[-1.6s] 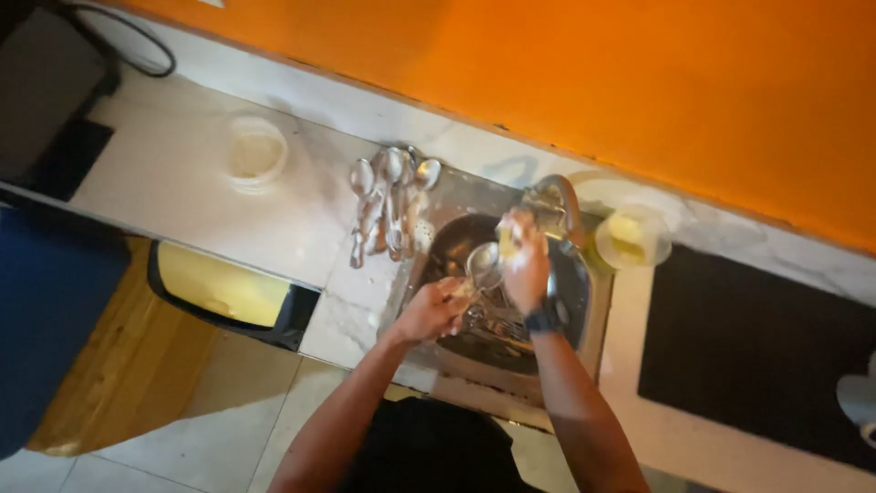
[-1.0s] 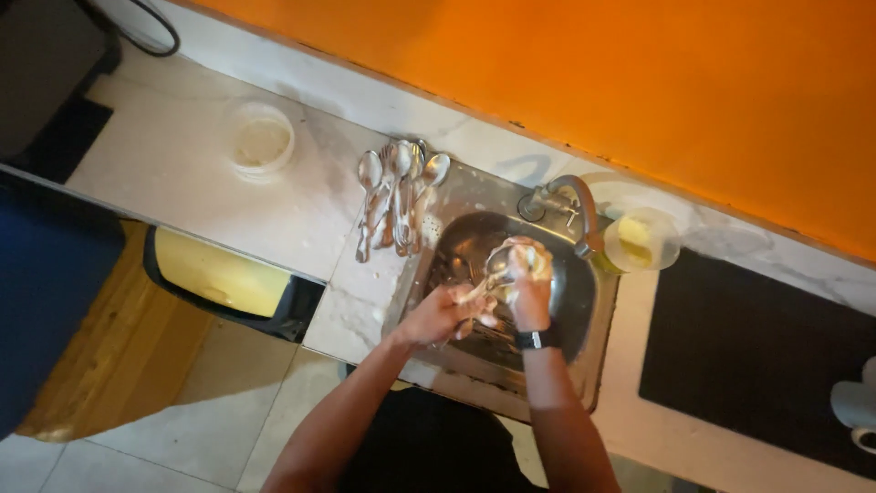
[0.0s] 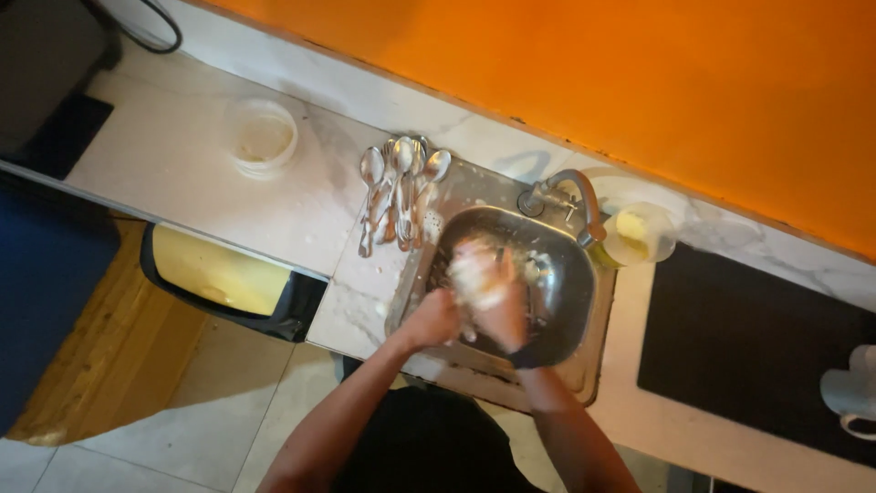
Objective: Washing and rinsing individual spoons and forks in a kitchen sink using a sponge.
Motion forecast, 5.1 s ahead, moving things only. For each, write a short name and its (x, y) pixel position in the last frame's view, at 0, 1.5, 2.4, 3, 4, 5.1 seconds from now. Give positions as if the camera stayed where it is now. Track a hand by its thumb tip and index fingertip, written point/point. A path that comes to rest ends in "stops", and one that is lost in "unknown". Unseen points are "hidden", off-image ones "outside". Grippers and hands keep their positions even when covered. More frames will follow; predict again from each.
yellow soapy sponge: (476, 274) (535, 271) (540, 269) (564, 263) (565, 270) (574, 266)
metal spoon: (458, 283) (380, 193) (387, 181) stops
metal spoon: hidden hidden hidden (508, 248) (509, 250) (494, 269)
metal spoon: hidden hidden hidden (519, 296) (511, 275) (502, 289)
left hand: (472, 316)/(465, 319) (366, 232)/(365, 236) (407, 258)/(398, 237) (506, 284)/(501, 296) (489, 279)/(498, 272) (470, 301)/(475, 300)
right hand: (469, 290)/(507, 245) (514, 276)/(524, 271) (523, 290)/(535, 287) (533, 253)/(557, 234) (537, 254)/(553, 246) (544, 254)/(579, 238)

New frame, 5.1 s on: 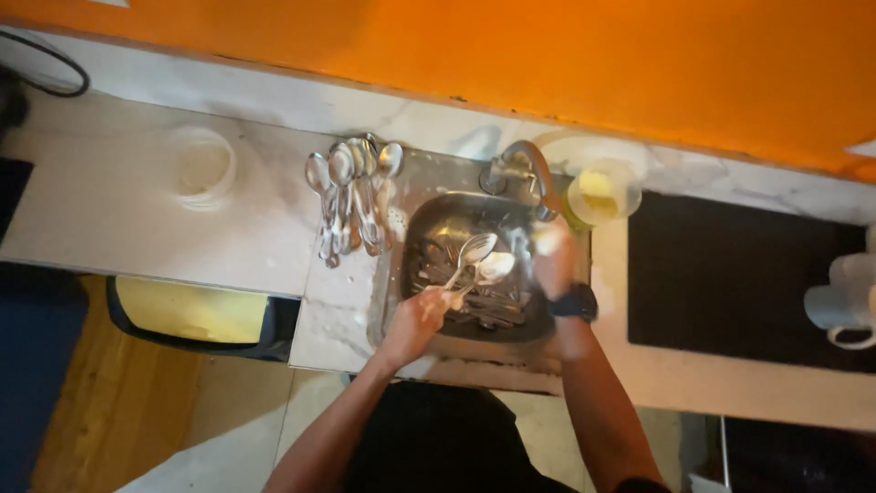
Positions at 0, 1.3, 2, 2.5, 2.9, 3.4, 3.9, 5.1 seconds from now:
yellow soapy sponge: (547, 240) (396, 228) (469, 229) (398, 274) (488, 272) (486, 308) (514, 304) (518, 301)
metal spoon: (464, 263) (341, 262) (412, 271) (387, 231) (334, 196) (336, 187) stops
metal spoon: (478, 279) (378, 197) hidden hidden hidden hidden hidden hidden
left hand: (448, 298)/(453, 295) (363, 295)/(374, 295) (406, 314)/(416, 305) (387, 307)/(394, 297) (352, 236)/(347, 246) (389, 270)/(381, 275) (446, 329)/(437, 326) (470, 247)/(475, 251)
right hand: (516, 234)/(548, 211) (370, 236)/(388, 224) (447, 229)/(451, 215) (393, 278)/(401, 255) (473, 286)/(485, 278) (482, 321)/(498, 311) (506, 320)/(502, 303) (499, 306)/(507, 281)

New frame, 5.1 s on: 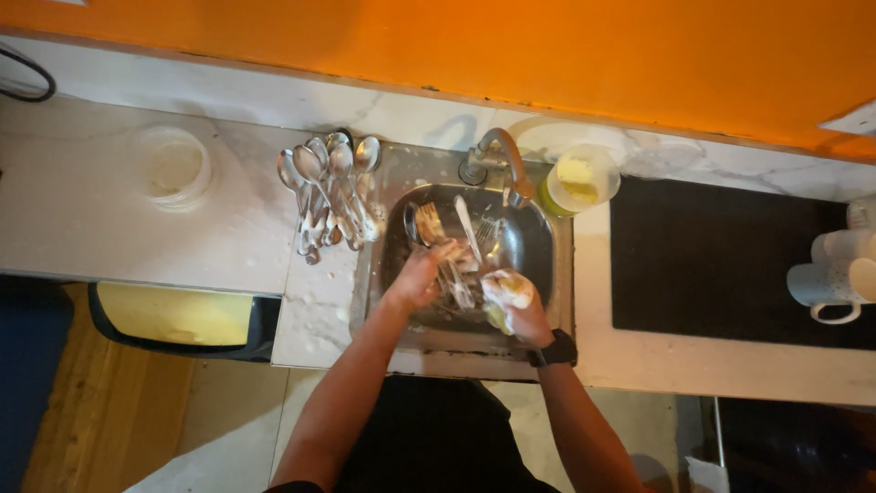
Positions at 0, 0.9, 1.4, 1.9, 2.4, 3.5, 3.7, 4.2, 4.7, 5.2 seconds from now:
yellow soapy sponge: (504, 294) (467, 270) (472, 270) (496, 269) (495, 273) (447, 256) (465, 269) (448, 261) (441, 268) (399, 258)
metal fork: (433, 240) hidden hidden hidden (444, 264) (421, 262) (416, 262) (406, 263) (410, 271) (366, 258)
large metal spoon: (418, 240) (439, 264) (445, 272) (437, 272) (424, 265) (412, 261) (387, 269) (379, 275) (384, 286) (339, 287)
left hand: (453, 242)/(459, 246) (460, 293)/(452, 304) (458, 298)/(458, 306) (453, 279)/(458, 290) (450, 276)/(460, 272) (425, 311)/(424, 303) (400, 290)/(409, 291) (398, 296)/(399, 309) (403, 331)/(414, 324) (364, 314)/(370, 314)
right hand: (485, 299)/(492, 274) (443, 286)/(462, 259) (446, 293)/(451, 260) (475, 261)/(487, 243) (480, 265)/(493, 243) (439, 236)/(445, 204) (467, 230)/(478, 210) (425, 266)/(437, 248) (436, 236)/(443, 223) (372, 257)/(380, 243)

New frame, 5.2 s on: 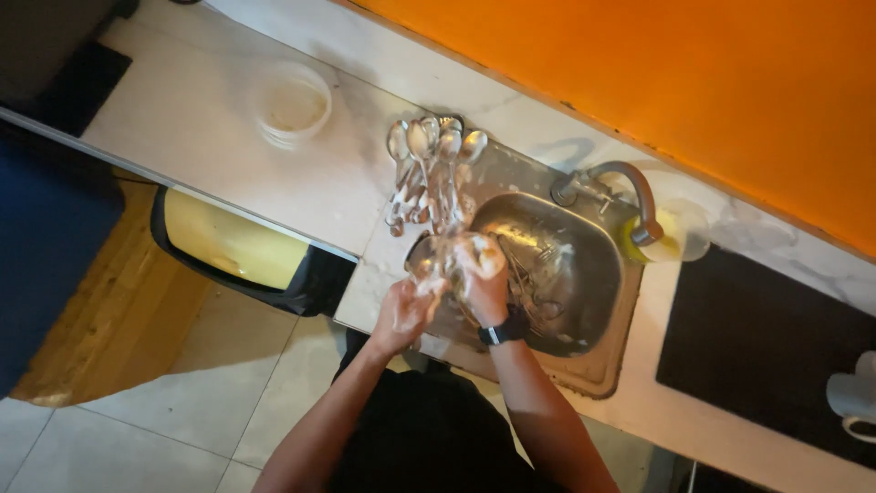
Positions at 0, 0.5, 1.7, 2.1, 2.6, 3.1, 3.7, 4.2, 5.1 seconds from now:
yellow soapy sponge: (478, 256) (461, 188) (490, 262) (529, 258) (609, 215) (619, 216) (560, 284) (580, 278) (507, 272)
metal fork: (449, 246) (448, 171) hidden hidden hidden hidden hidden hidden hidden
metal fork: hidden hidden hidden (529, 237) (539, 270) (568, 278) (542, 278) (559, 280) (516, 234)
large metal spoon: (419, 267) (378, 209) (462, 261) (480, 252) (500, 273) (534, 279) (504, 277) (507, 280) (459, 266)
left hand: (436, 301)/(439, 302) (391, 220)/(395, 247) (479, 279)/(466, 304) (506, 273)/(503, 299) (523, 280)/(521, 295) (566, 288)/(562, 289) (538, 303)/(535, 296) (537, 293)/(545, 297) (492, 291)/(482, 298)
right hand: (453, 248)/(463, 237) (446, 178)/(454, 164) (489, 243)/(489, 211) (506, 267)/(541, 234) (597, 200)/(627, 183) (590, 224)/(627, 195) (551, 274)/(560, 251) (581, 253)/(568, 245) (489, 248)/(489, 265)

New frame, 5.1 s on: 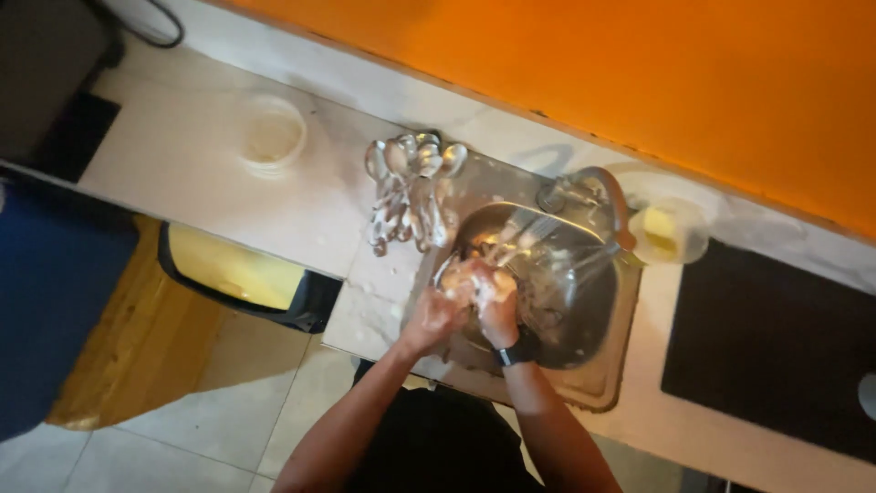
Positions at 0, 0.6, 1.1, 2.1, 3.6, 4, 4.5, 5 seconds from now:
yellow soapy sponge: (495, 285) (429, 196) (520, 248) (592, 278) (464, 257) (430, 187) (442, 257) (622, 271)
metal fork: (500, 246) (412, 166) hidden hidden hidden hidden hidden hidden
metal fork: hidden hidden (485, 261) (542, 284) (463, 226) (419, 158) hidden hidden
metal spoon: hidden hidden hidden (527, 291) (429, 240) (356, 241) (431, 260) (560, 289)
large metal spoon: (442, 283) (370, 261) (462, 261) (518, 286) (417, 259) (340, 264) (425, 262) (524, 294)
left hand: (475, 307)/(468, 315) (387, 268)/(387, 284) (484, 282)/(487, 288) (544, 300)/(533, 304) (430, 281)/(440, 272) (355, 265)/(374, 270) (432, 282)/(440, 281) (511, 314)/(531, 307)
right hand: (475, 262)/(477, 279) (401, 200)/(431, 196) (487, 247)/(501, 231) (556, 264)/(572, 257) (445, 241)/(453, 247) (424, 197)/(433, 184) (447, 245)/(441, 210) (590, 255)/(598, 250)

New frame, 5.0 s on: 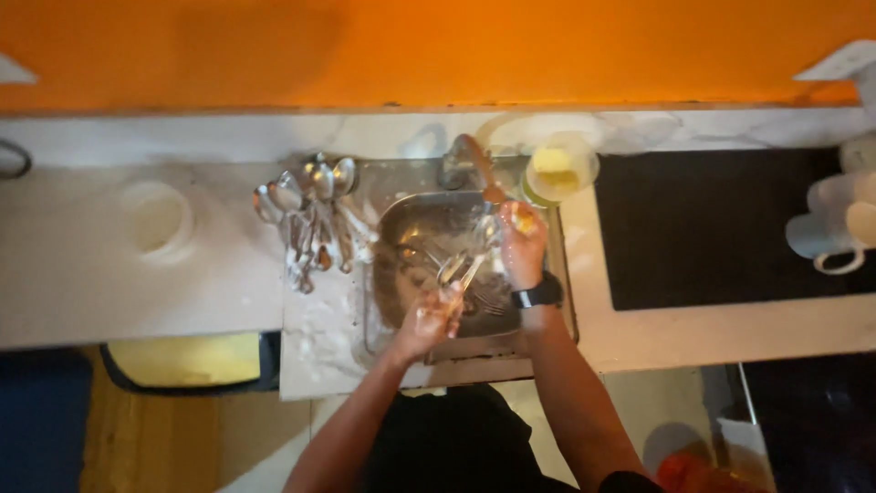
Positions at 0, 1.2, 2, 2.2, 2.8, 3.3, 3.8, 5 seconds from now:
yellow soapy sponge: (521, 220) (320, 207) (458, 251) (490, 247) (384, 255) (442, 267) (487, 277) (506, 262)
metal spoon: (476, 260) (310, 207) (315, 208) (315, 208) (315, 208) hidden hidden hidden
large metal spoon: (446, 278) (266, 314) (432, 264) (456, 263) (368, 227) (292, 199) (318, 212) (318, 212)
metal fork: hidden hidden hidden hidden hidden hidden (457, 252) (459, 284)
left hand: (442, 301)/(460, 287) (292, 320)/(305, 332) (426, 286)/(444, 286) (446, 293)/(452, 321) (377, 309)/(396, 291) (322, 257)/(295, 260) (307, 259)/(279, 238) (437, 280)/(434, 284)
right hand: (488, 218)/(494, 211) (306, 216)/(325, 206) (433, 245)/(442, 208) (478, 218)/(477, 220) (364, 243)/(363, 249) (445, 296)/(465, 276) (472, 296)/(491, 293) (484, 286)/(489, 280)

